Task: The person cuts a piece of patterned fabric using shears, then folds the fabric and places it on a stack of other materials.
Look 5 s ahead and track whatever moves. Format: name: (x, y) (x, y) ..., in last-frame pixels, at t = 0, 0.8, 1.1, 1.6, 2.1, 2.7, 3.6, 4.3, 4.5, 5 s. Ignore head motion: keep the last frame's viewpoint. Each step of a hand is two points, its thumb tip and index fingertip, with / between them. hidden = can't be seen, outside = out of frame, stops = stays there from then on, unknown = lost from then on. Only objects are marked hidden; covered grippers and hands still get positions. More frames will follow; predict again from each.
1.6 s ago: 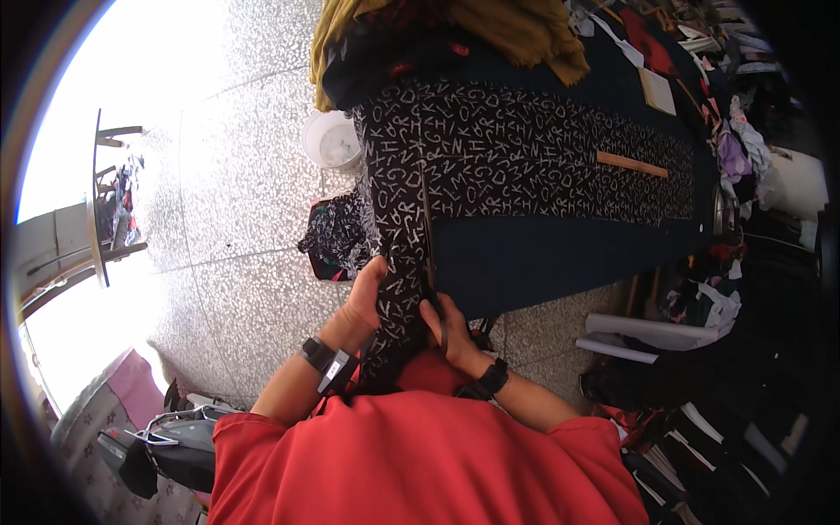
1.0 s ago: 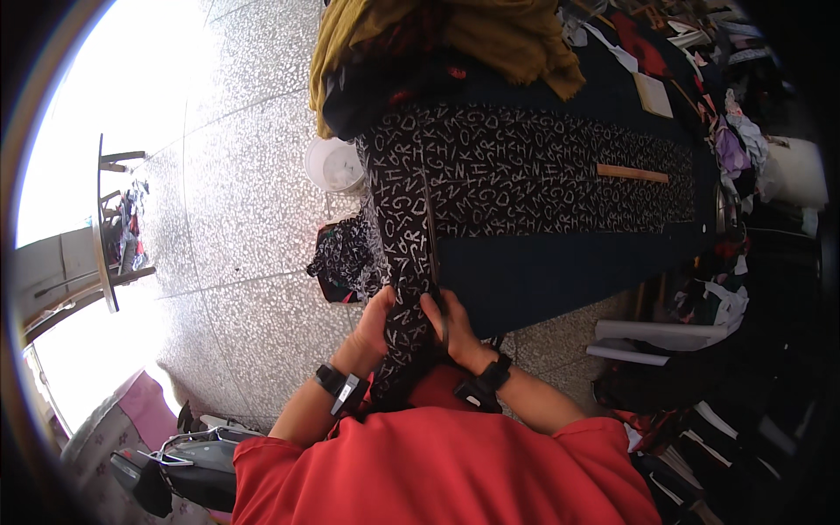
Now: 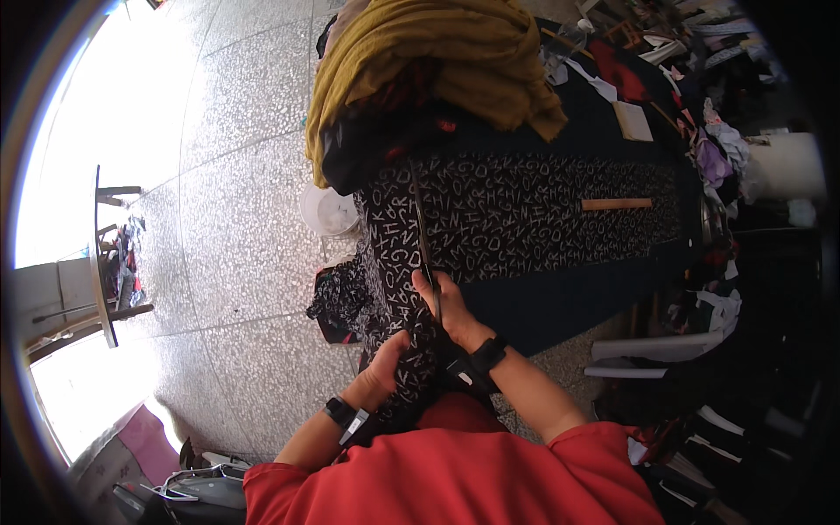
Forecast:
large tailor's shears: (425, 247) (423, 239) (433, 249) (525, 317) (633, 363) (669, 316) (686, 186) (680, 157) (683, 171) (683, 171)
large black letter-print fabric: (398, 302) (395, 298) (391, 317) (353, 400) (500, 345) (498, 335) (560, 325) stops
short wooden ruler: (617, 203) (617, 203) (617, 203) (617, 203) (617, 203) (617, 203) (617, 203) (617, 214) (623, 224) (625, 157)
left hand: (413, 340)/(433, 344) (417, 334)/(426, 341) (381, 334)/(408, 335) (289, 400)/(321, 377) (475, 296)/(489, 283) (493, 271)/(492, 276) (617, 235)/(613, 225) (623, 215)/(622, 212) (630, 232)/(629, 221) (634, 159)/(632, 157)
right hand: (414, 275)/(416, 284) (410, 262)/(416, 273) (430, 281)/(438, 299) (529, 354)/(524, 360) (628, 387)/(622, 386) (668, 331)/(660, 333) (688, 203)/(687, 207) (686, 179)/(687, 166) (691, 207)/(692, 196) (689, 250)/(691, 239)

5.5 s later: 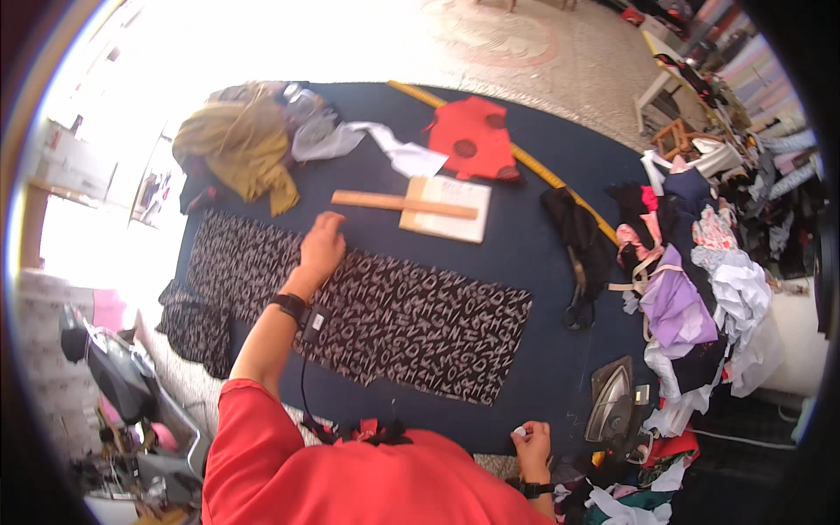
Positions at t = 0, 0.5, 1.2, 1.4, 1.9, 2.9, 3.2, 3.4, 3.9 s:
narrow black letter-print fabric panel: (365, 312) (365, 312) (359, 295) (362, 295) (394, 299) (378, 299) (378, 301) (357, 295) (351, 294)
white tailor's chalk: (520, 432) (477, 311) (437, 222) (437, 222) (437, 222) (437, 222) (437, 222) (437, 222) hidden
left hand: (338, 236)/(341, 219) (224, 307)/(222, 298) (203, 268)/(197, 261) (207, 263)/(202, 261) (283, 309)/(289, 295) (299, 302)/(300, 287) (308, 307)/(310, 291) (299, 287)/(299, 273) (324, 264)/(322, 254)
right hand: (513, 437)/(524, 430) (497, 305)/(499, 300) (486, 299)/(496, 294) (509, 367)/(530, 370) (476, 354)/(500, 348) (397, 334)/(415, 324) (381, 329)/(397, 317) (330, 306)/(348, 286) (333, 324)/(354, 312)

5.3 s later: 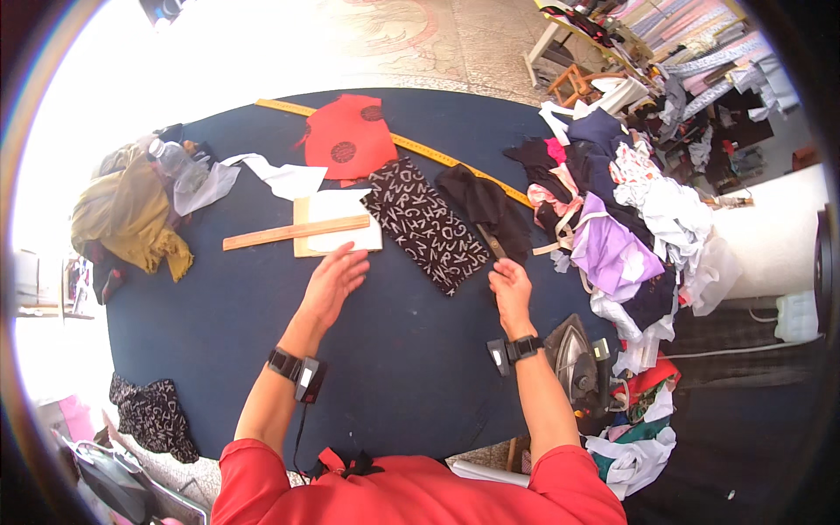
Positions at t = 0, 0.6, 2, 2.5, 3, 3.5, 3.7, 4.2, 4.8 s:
large black letter-print fabric: (154, 416) (154, 416) (167, 468) (198, 466) (217, 469) (188, 458) (173, 464) (155, 456) (202, 509)
left hand: (348, 264)/(355, 253) (179, 416)/(171, 407) outside/(250, 523) (163, 439)/(147, 422) (142, 416)/(140, 408) (99, 466)/(94, 458) unknown
right hand: (495, 278)/(503, 267) (435, 378)/(435, 374) (211, 499)/(211, 487) outside/(252, 520) outside (208, 518)/(208, 513) (182, 515)/(178, 513) outside unknown

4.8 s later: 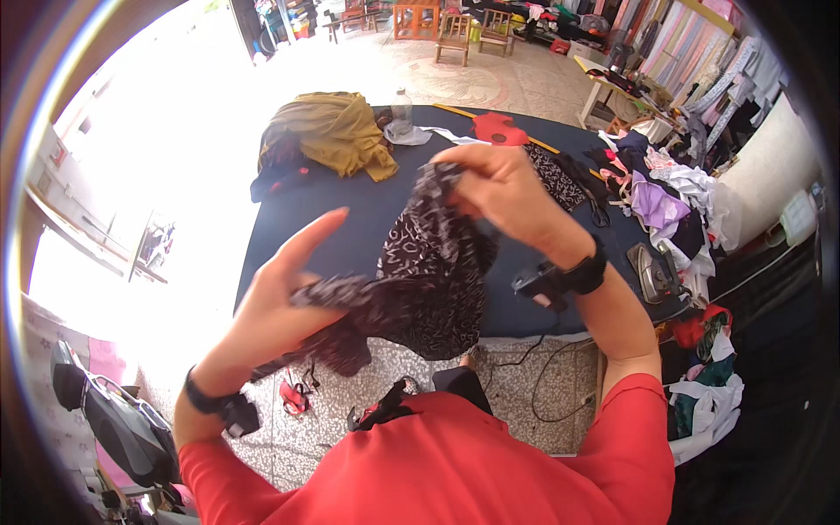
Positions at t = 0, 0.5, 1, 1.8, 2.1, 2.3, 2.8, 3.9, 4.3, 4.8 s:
large black letter-print fabric: (413, 282) (428, 270) (519, 248) (580, 264) (558, 256) (506, 184) (545, 271) (522, 294) (448, 316) (447, 254)
left hand: (339, 298)/(337, 220) (427, 224)/(430, 210) (301, 180)/(307, 200) (361, 271)/(369, 276) (331, 222)/(339, 219) (248, 129)/(249, 114) (339, 267)/(338, 261) (303, 303)/(303, 294) (153, 297)/(145, 279) (216, 191)/(218, 182)
right hand: (455, 179)/(436, 170) (405, 315)/(424, 255) (701, 216)/(685, 192) unknown

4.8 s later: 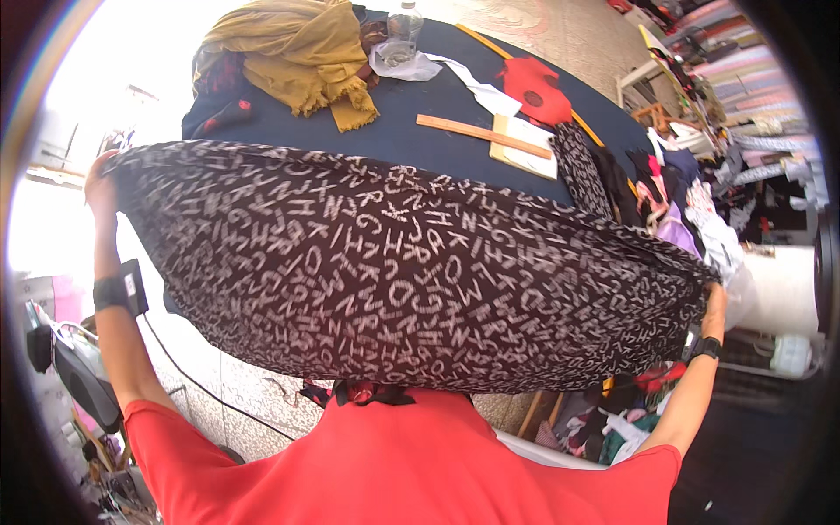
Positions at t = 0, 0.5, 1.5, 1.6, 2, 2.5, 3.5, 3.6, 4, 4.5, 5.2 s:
large black letter-print fabric: (407, 269) (426, 263) (330, 257) (330, 257) (328, 269) (329, 266) (361, 243) stops
mustard yellow cloth pile: (291, 55) (291, 55) (291, 55) (291, 55) (291, 55) (291, 55) (291, 55) (291, 55) (291, 55) (275, 33) (245, 24)
black cloth with red medallions: (218, 115) (218, 115) (218, 115) (218, 115) (218, 115) (218, 115) (218, 115) (218, 115) (218, 115) (225, 108) (212, 96)
left hand: (112, 170)/(114, 155) (192, 144)/(185, 142) (186, 314)/(183, 311) (193, 331)/(187, 331) (223, 353)/(221, 349) (220, 369)/(219, 361) (57, 263)/(59, 254) (40, 227)/(44, 219) (137, 95)/(149, 101) (202, 60)/(226, 65) (212, 59)/(216, 61)
right hand: (704, 284)/(701, 283) (637, 240)/(636, 242) (380, 177)/(377, 172) (315, 172)/(313, 165) (249, 161)/(249, 137) (244, 152)/(248, 142) (342, 71)/(351, 73) (369, 29)/(377, 32) (308, 26)/(320, 47) (300, 66)/(315, 83) (312, 54)/(321, 65)

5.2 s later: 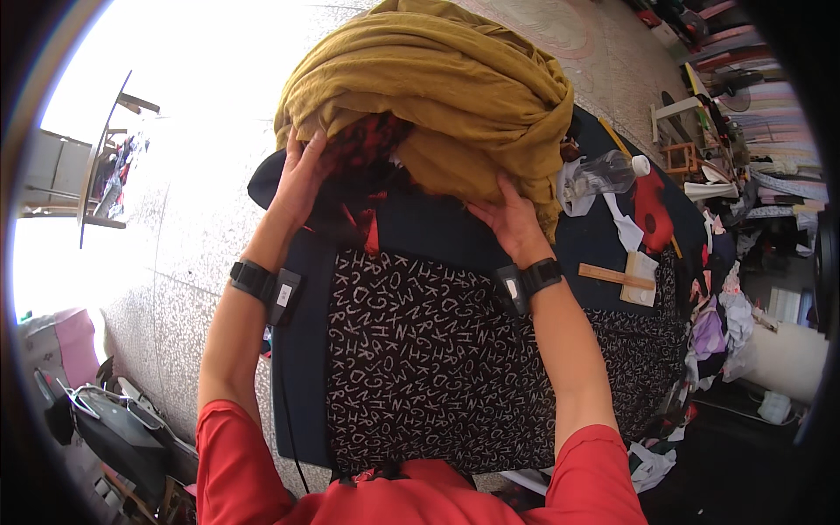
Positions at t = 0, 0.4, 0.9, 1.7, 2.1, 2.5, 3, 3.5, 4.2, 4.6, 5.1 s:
large black letter-print fabric: (486, 367) (486, 367) (486, 367) (486, 367) (487, 362) (482, 367) (470, 390) (496, 378) (453, 354) (452, 354) (466, 346)
mustard yellow cloth pile: (433, 105) (449, 142) stops
black cloth with red medallions: (322, 197) (325, 201) (210, 199) (466, 82) (466, 82) (466, 82) (466, 82) (466, 82) (466, 82) (466, 82) hidden
left hand: (323, 133)/(308, 120) (305, 221)/(300, 194) (137, 214)/(143, 206) (406, 183)/(413, 146) (352, 261)/(351, 238) (368, 273)/(359, 255) (369, 379)/(348, 334) (357, 490)/(359, 482) (333, 469)/(319, 458) (317, 478)/(314, 467) (299, 466)/(299, 458)
right hand: (503, 175)/(491, 177) (509, 242)/(509, 235) (504, 302)/(498, 298) (493, 358)/(487, 354) (501, 297)/(506, 286) (481, 301)/(487, 275) (384, 308)/(378, 297) (418, 281)/(409, 258) (353, 216)/(360, 196) (383, 268)/(386, 240) (485, 458)/(481, 453)

